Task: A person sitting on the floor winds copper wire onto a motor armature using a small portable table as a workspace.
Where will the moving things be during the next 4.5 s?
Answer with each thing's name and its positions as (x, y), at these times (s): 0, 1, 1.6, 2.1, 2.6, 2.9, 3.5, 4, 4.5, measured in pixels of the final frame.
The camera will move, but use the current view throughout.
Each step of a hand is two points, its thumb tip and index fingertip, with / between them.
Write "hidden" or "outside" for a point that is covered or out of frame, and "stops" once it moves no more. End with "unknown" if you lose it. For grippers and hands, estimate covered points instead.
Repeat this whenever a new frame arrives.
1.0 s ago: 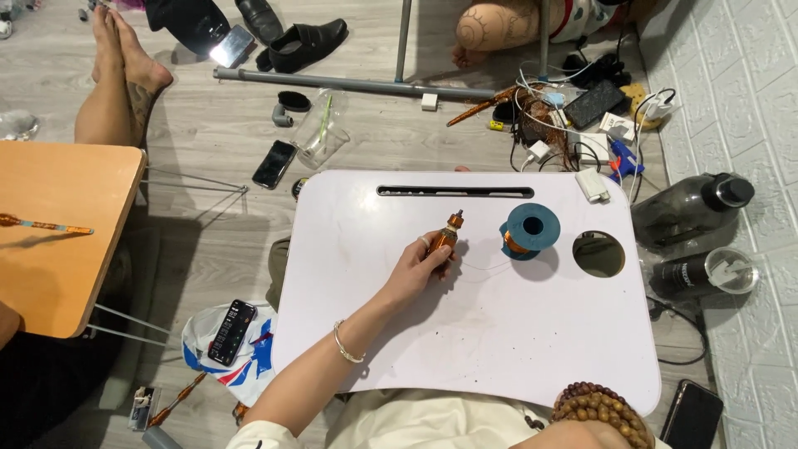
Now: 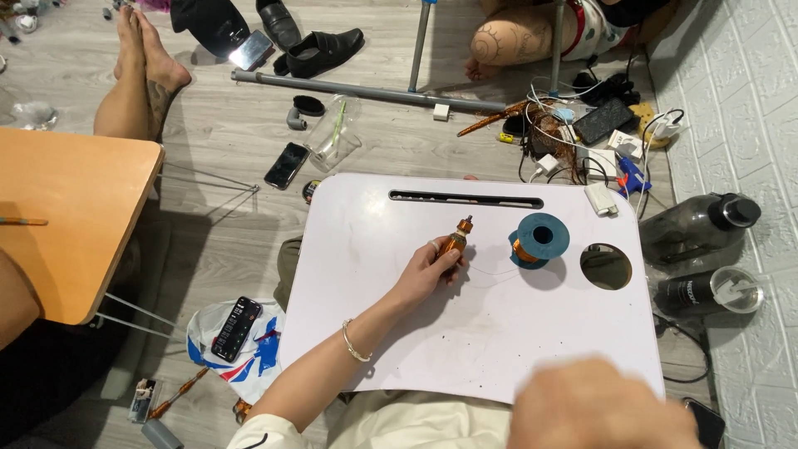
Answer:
right hand: (585, 398)/(573, 405) (462, 263)/(461, 262) stops

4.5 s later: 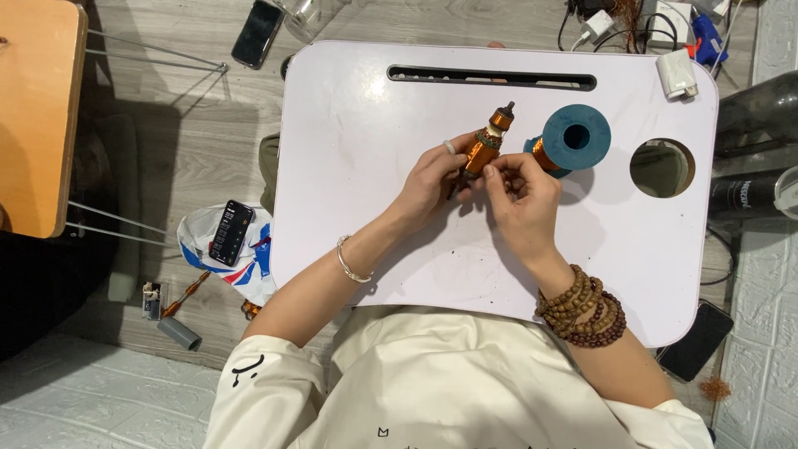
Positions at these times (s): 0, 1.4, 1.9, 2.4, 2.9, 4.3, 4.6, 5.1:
copper-wound motor armature: (483, 151) (479, 152) (479, 148) (477, 151) (479, 152) (474, 154) (476, 154) (463, 148)
right hand: (487, 165)/(486, 171) (486, 167)/(485, 172) (488, 164)/(489, 170) (488, 166)/(487, 172) (487, 166)/(486, 172) (480, 169)/(481, 175) (481, 169)/(481, 175) (481, 184)/(485, 164)

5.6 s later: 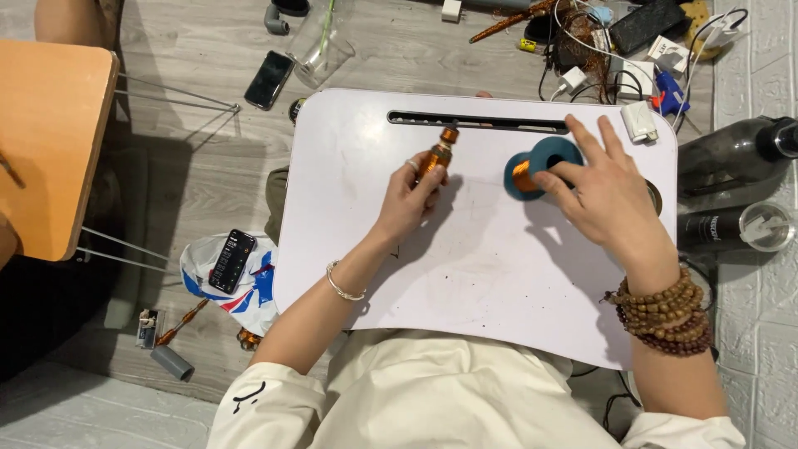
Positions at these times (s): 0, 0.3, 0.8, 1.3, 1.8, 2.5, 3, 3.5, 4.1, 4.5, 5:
copper-wound motor armature: (435, 161) (404, 141) (391, 143) (359, 134) (435, 173) (455, 182) stops
teal spool of copper wire: (542, 168) (566, 157) (561, 160) (556, 190) (571, 181) stops
left hand: (441, 172)/(441, 151) (407, 152)/(414, 145) (391, 150)/(404, 133) (357, 139)/(371, 125) (429, 178)/(444, 165) (444, 179)/(462, 163) (444, 192)/(464, 167) (440, 200)/(464, 170) (441, 180)/(463, 160) (441, 193)/(461, 164) (447, 198)/(465, 166)
right hand: (538, 174)/(549, 180) (547, 184)/(582, 163) (554, 194)/(574, 163) (553, 190)/(576, 191) (450, 211)/(451, 192) (463, 194)/(463, 198) stops

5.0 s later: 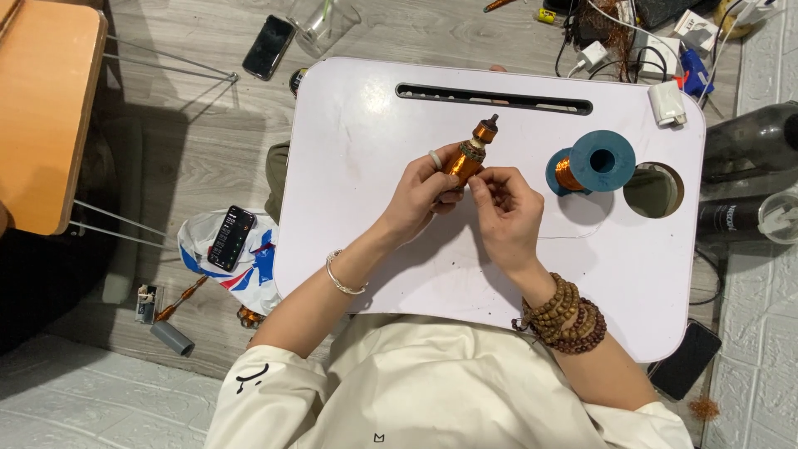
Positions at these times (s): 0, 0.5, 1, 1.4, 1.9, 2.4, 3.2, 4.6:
left hand: (453, 181)/(473, 146) (457, 175)/(476, 147) (451, 160)/(471, 138) (453, 177)/(471, 145) (458, 171)/(475, 147) (450, 157)/(471, 138) (445, 175)/(469, 147) (448, 177)/(473, 143)

